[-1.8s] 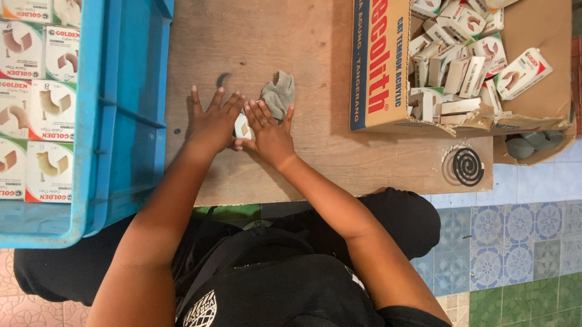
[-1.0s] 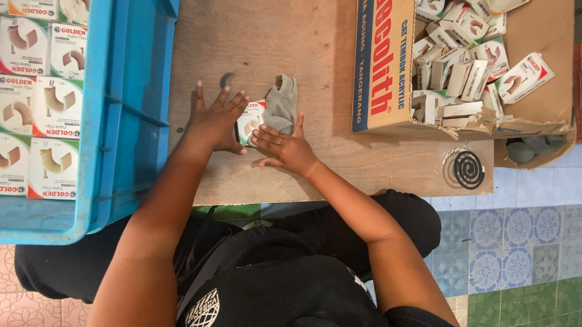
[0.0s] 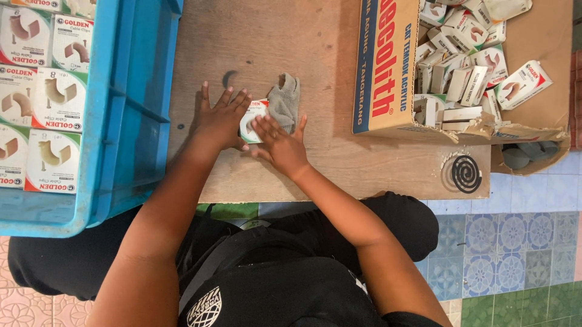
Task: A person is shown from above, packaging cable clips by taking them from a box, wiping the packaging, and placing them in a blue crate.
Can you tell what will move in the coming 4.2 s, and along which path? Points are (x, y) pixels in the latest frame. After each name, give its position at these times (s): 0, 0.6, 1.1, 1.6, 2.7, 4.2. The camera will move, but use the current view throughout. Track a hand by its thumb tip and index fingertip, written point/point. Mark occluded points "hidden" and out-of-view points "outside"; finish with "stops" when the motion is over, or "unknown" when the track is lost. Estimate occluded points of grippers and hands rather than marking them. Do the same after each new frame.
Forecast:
left hand: (249, 148)/(249, 96) (245, 145)/(249, 95) (239, 148)/(238, 83) (246, 150)/(248, 93) stops
right hand: (250, 155)/(252, 123) (235, 148)/(246, 115) (231, 143)/(237, 115) (248, 134)/(253, 105) (248, 144)/(251, 112) (250, 157)/(244, 125)

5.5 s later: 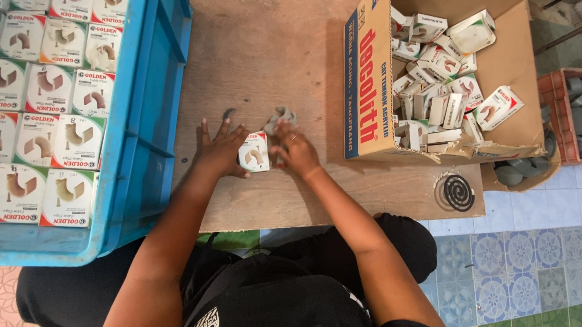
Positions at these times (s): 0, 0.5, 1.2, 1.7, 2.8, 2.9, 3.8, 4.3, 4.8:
small white cable clip box: (254, 152) (255, 154) (254, 138) (248, 147) (249, 150) stops
grey cloth glove used as a rag: (281, 124) (282, 123) (282, 123) (282, 123) (279, 124) (279, 122) (274, 135) stops
left hand: (251, 176)/(247, 131) (248, 177)/(248, 134) (250, 149)/(253, 129) (253, 161)/(247, 147) (252, 171)/(248, 156) (251, 171)/(248, 155) (245, 174)/(242, 139) (240, 178)/(238, 135) (237, 177)/(240, 136)
right hand: (270, 150)/(273, 129) (254, 171)/(257, 132) (256, 144)/(258, 129) (257, 153)/(255, 144) (259, 152)/(259, 141) (265, 143)/(263, 135) (248, 176)/(246, 157) (245, 191)/(238, 169) (247, 189)/(243, 172)

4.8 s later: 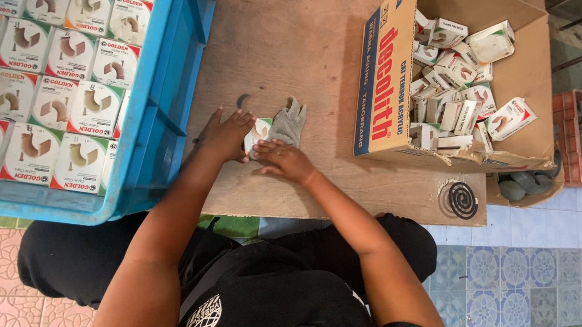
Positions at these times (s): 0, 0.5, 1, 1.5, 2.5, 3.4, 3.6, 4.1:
left hand: (247, 161)/(254, 121) (247, 158)/(254, 118) (249, 158)/(254, 108) (246, 158)/(249, 114) (247, 157)/(245, 107) (248, 159)/(249, 111) stops
right hand: (257, 174)/(254, 157) (259, 170)/(257, 153) (251, 171)/(252, 149) (243, 165)/(247, 135) (242, 151)/(248, 121) (254, 148)/(257, 123) (248, 157)/(255, 126) (247, 158)/(254, 128)

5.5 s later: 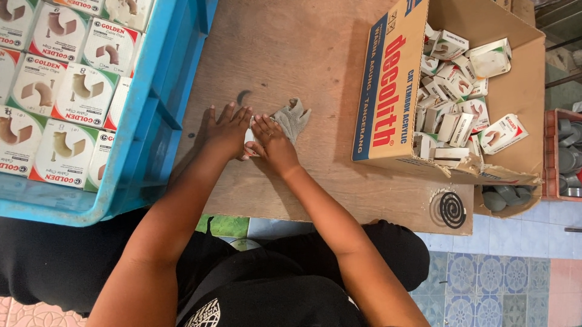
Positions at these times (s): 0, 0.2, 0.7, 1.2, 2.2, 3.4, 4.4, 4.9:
left hand: (247, 158)/(249, 110) (246, 159)/(250, 107) (247, 158)/(252, 109) (247, 159)/(251, 110) (248, 159)/(254, 107) (249, 160)/(255, 109) (247, 155)/(247, 99) (246, 154)/(248, 100)
right hand: (246, 145)/(251, 122) (245, 178)/(249, 147) (263, 172)/(259, 153) (257, 175)/(254, 157) (246, 156)/(250, 130) (242, 149)/(253, 120) (240, 142)/(242, 118) (242, 147)/(246, 123)

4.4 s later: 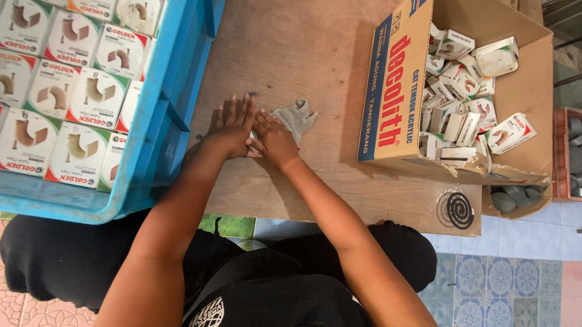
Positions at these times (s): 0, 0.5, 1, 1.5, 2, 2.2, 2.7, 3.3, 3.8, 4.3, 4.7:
left hand: (254, 155)/(253, 100) (252, 154)/(254, 101) (255, 150)/(254, 109) (258, 145)/(257, 112) (259, 155)/(259, 112) (262, 161)/(258, 111) (256, 165)/(259, 112) (258, 154)/(257, 110) (258, 155)/(260, 107) (260, 160)/(261, 117) (257, 161)/(261, 118)
right hand: (246, 142)/(248, 119) (248, 147)/(252, 124) (252, 149)/(259, 121) (254, 144)/(261, 118) (254, 147)/(262, 123) (261, 164)/(261, 142) (268, 176)/(261, 156) (252, 157)/(252, 130) (249, 156)/(255, 126) (263, 150)/(270, 114) (268, 162)/(267, 118)

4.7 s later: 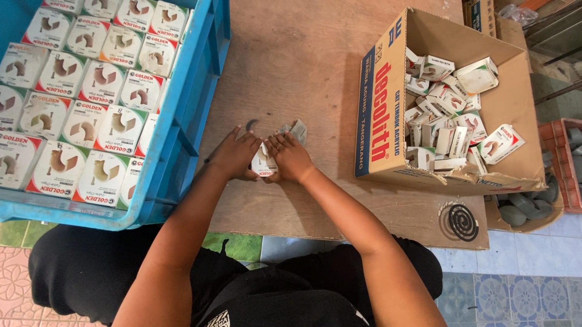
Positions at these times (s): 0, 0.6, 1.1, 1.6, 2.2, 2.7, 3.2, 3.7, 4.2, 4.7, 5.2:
small white cable clip box: (265, 161) (264, 148) (260, 151) stops
grey cloth glove used as a rag: (293, 134) (293, 134) (293, 134) (293, 134) (289, 138) (290, 141) (288, 145) (284, 148) stops
left hand: (258, 180)/(260, 141) (255, 157)/(261, 139) (254, 159)/(257, 151) (257, 177)/(257, 163) (252, 176)/(256, 163) (253, 177)/(253, 142) (251, 177)/(251, 136) (248, 174)/(249, 132) (247, 173)/(255, 123) stops
right hand: (268, 181)/(266, 141) (270, 156)/(265, 145) (270, 162)/(266, 154) (271, 165)/(270, 159) (281, 154)/(274, 151) (254, 170)/(263, 143) (244, 186)/(254, 153) (245, 193)/(246, 163) (240, 175)/(246, 149) (246, 187)/(247, 159) (249, 189)/(249, 163)

